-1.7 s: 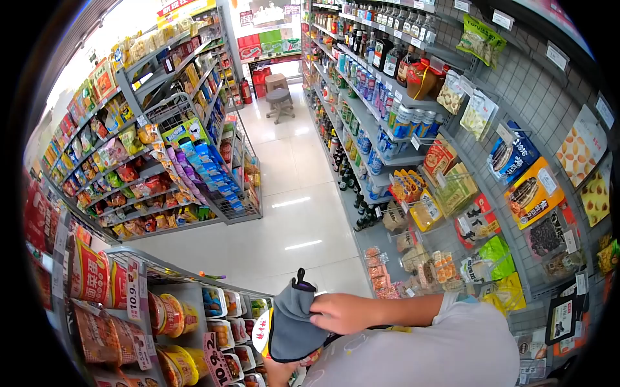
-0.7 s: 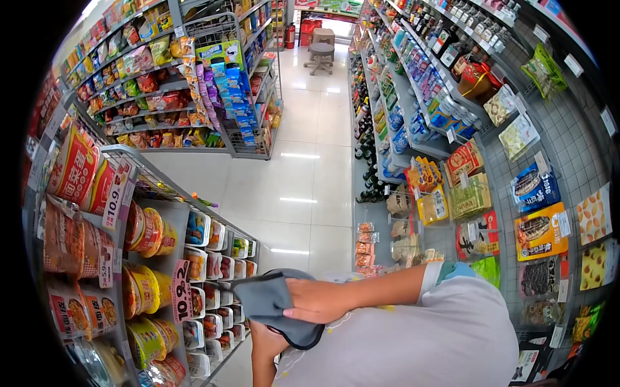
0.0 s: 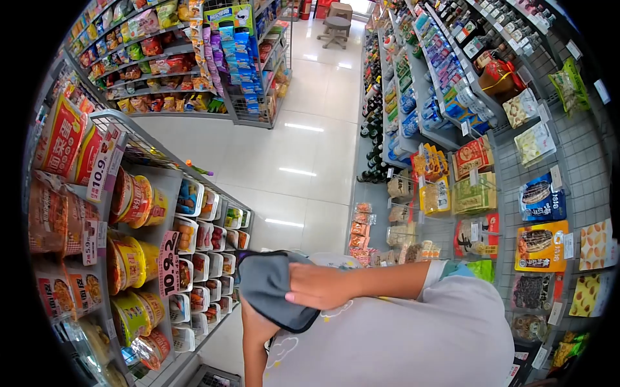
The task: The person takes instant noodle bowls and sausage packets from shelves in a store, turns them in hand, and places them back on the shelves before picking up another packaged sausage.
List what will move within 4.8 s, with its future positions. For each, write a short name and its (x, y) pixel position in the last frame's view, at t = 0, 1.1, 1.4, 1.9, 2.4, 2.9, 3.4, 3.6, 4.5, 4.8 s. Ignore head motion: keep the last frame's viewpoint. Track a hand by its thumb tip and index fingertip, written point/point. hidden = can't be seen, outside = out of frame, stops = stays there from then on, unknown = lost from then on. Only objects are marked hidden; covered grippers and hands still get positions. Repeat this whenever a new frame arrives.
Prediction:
red and white instant noodle bowl: hidden (260, 299) (232, 291) (228, 295) (222, 301) (217, 299) (231, 308) (247, 309) (250, 333) (250, 335)
grey and purple cleaning cloth: (273, 288) (263, 273) (256, 283) (242, 265) (224, 273) (209, 277) (209, 286) (212, 284) (223, 310) (228, 314)
left hand: (298, 303)/(267, 270) (284, 317)/(232, 284) (266, 308)/(212, 294) (221, 304)/(207, 287) (211, 304)/(206, 286) (218, 308)/(204, 278) (224, 308)/(228, 289) (232, 316)/(239, 294) (242, 331)/(242, 310) (231, 341)/(239, 313)
right hand: (292, 297)/(279, 285) (258, 250)/(256, 259) (258, 265)/(255, 272) (239, 253)/(239, 243) (226, 258)/(220, 239) (215, 274)/(207, 263) (212, 280)/(209, 283) (222, 280)/(218, 277) (226, 308)/(219, 310) (233, 310)/(227, 309)

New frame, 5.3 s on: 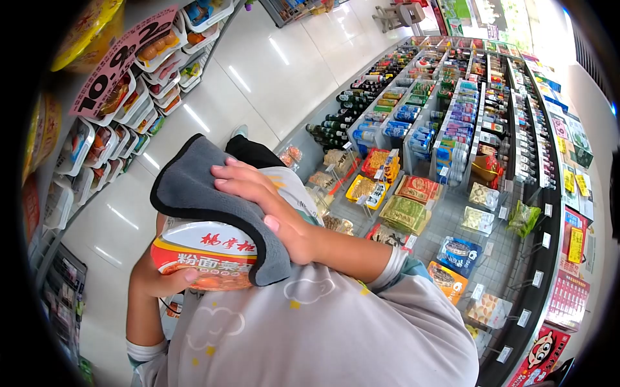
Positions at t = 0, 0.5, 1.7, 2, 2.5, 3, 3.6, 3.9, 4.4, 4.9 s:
red and white instant noodle bowl: (205, 253) (200, 266) (223, 249) (240, 247) (204, 240) (238, 250) (205, 246) (225, 256) (232, 249) (242, 254)
grey and purple cleaning cloth: (218, 201) (201, 218) (252, 178) (261, 173) (271, 161) (252, 171) (247, 162) (247, 192) (251, 186) (249, 202)
left hand: (192, 272)/(185, 210) (191, 266)/(197, 216) (198, 239)/(205, 194) (227, 241)/(231, 186) (200, 246)/(203, 227) (214, 253)/(219, 198) (194, 257)/(199, 227) (202, 252)/(205, 196) (225, 268)/(218, 229) (234, 258)/(238, 229)
right hand: (265, 219)/(222, 186) (227, 227)/(189, 210) (276, 194)/(229, 175) (276, 186)/(235, 181) (291, 161)/(248, 153) (263, 179)/(221, 180) (286, 168)/(237, 160) (260, 187)/(216, 187) (284, 183)/(239, 186) (268, 186)/(228, 194)

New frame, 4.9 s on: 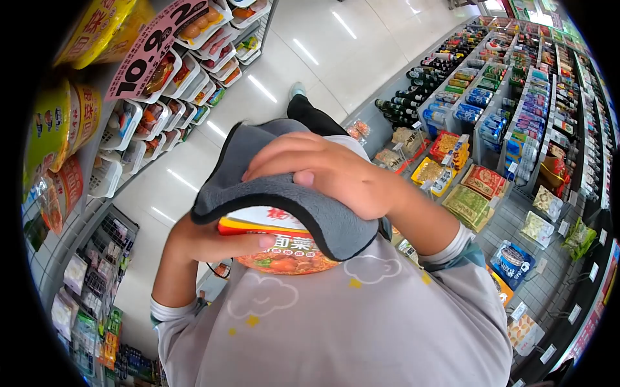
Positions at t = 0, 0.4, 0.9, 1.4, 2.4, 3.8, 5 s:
red and white instant noodle bowl: (276, 239) (282, 233) (252, 246) (270, 240) (280, 251) (323, 166) (188, 301)
grey and purple cleaning cloth: (281, 189) (271, 178) (236, 193) (250, 184) (259, 200) (266, 108) (117, 265)
left hand: (266, 242)/(277, 211) (261, 253)/(268, 202) (241, 259)/(249, 205) (237, 268)/(243, 210) (256, 294)/(233, 212) (306, 185)/(249, 142) (194, 337)/(136, 227)
right hand: (303, 173)/(259, 177) (316, 174)/(272, 176) (279, 185)/(236, 183) (302, 187)/(257, 181) (315, 214)/(266, 198) (321, 57)/(273, 113) (152, 288)/(141, 267)

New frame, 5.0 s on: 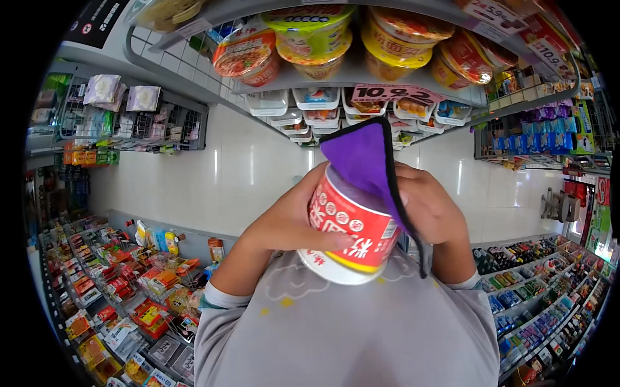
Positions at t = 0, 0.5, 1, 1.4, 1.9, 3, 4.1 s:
red and white instant noodle bowl: (351, 227) (340, 222) (343, 232) (350, 226) (355, 225) (330, 202) (284, 170)
grey and purple cleaning cloth: (370, 172) (354, 185) (346, 188) (376, 190) (403, 184) (394, 235) (332, 223)
left hand: (348, 243)/(352, 168) (353, 235)/(343, 174) (353, 243)/(344, 182) (352, 238)/(334, 177) (346, 236)/(336, 189) (289, 184)/(330, 186) (234, 160)/(259, 153)
right hand: (394, 202)/(372, 188) (360, 186)/(360, 194) (371, 200)/(368, 208) (404, 197)/(404, 210) (417, 154)/(407, 173) (364, 207)/(360, 168) (307, 183)/(309, 175)

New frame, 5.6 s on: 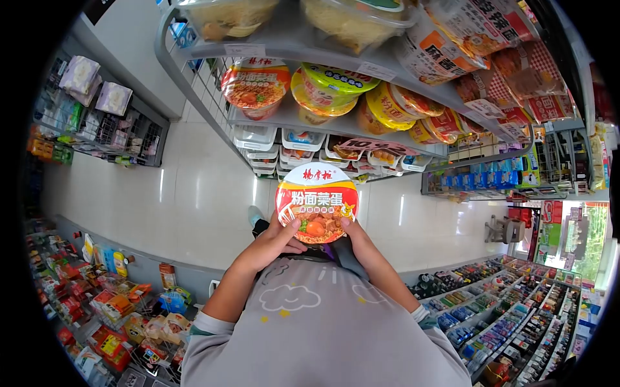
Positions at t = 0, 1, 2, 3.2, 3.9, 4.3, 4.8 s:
red and white instant noodle bowl: (317, 203) (228, 124) (255, 79) hidden hidden hidden hidden
grey and purple cleaning cloth: (344, 253) (293, 244) (389, 239) (381, 219) (386, 220) (384, 220) (381, 223)
left hand: (297, 219)/(290, 207) (203, 138)/(235, 145) (240, 72)/(254, 81) (249, 17)/(250, 19) (257, 18)/(256, 19) (260, 21)/(258, 21) (278, 38)/(275, 33)
right hand: (341, 217)/(332, 209) (282, 210)/(280, 199) (378, 214)/(364, 216) (391, 196)/(374, 196) (393, 194)/(376, 193) (390, 197)/(374, 195) (389, 200)/(372, 199)

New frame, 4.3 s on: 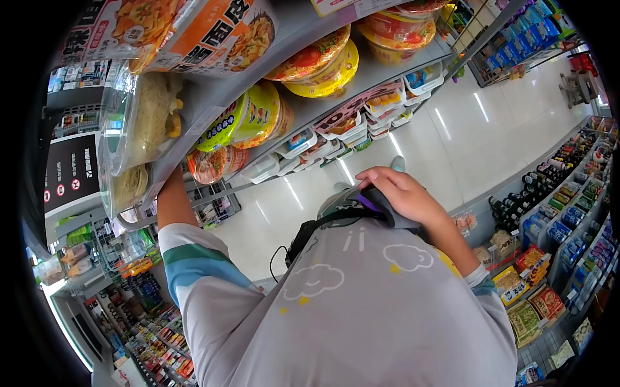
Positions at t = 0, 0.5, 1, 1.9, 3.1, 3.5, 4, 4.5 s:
red and white instant noodle bowl: (216, 163) (216, 163) (210, 162) (193, 174) (181, 161) (186, 156) (190, 151) hidden
grey and purple cleaning cloth: (384, 205) (383, 209) (359, 216) (240, 194) (267, 234) (280, 234) (284, 230) (299, 207)
left hand: (168, 115)/(171, 110) (190, 109)/(188, 104) (201, 130)/(196, 122) (206, 191)/(222, 187) (164, 155)/(173, 141) (164, 137)/(180, 124) (164, 139)/(176, 126) (305, 213)/(292, 177)
right hand: (374, 176)/(361, 179) (376, 179)/(364, 184) (350, 190)/(346, 196) (210, 171)/(220, 183) (238, 215)/(243, 215) (251, 214)/(257, 217) (256, 209)/(262, 216) (288, 150)/(291, 180)

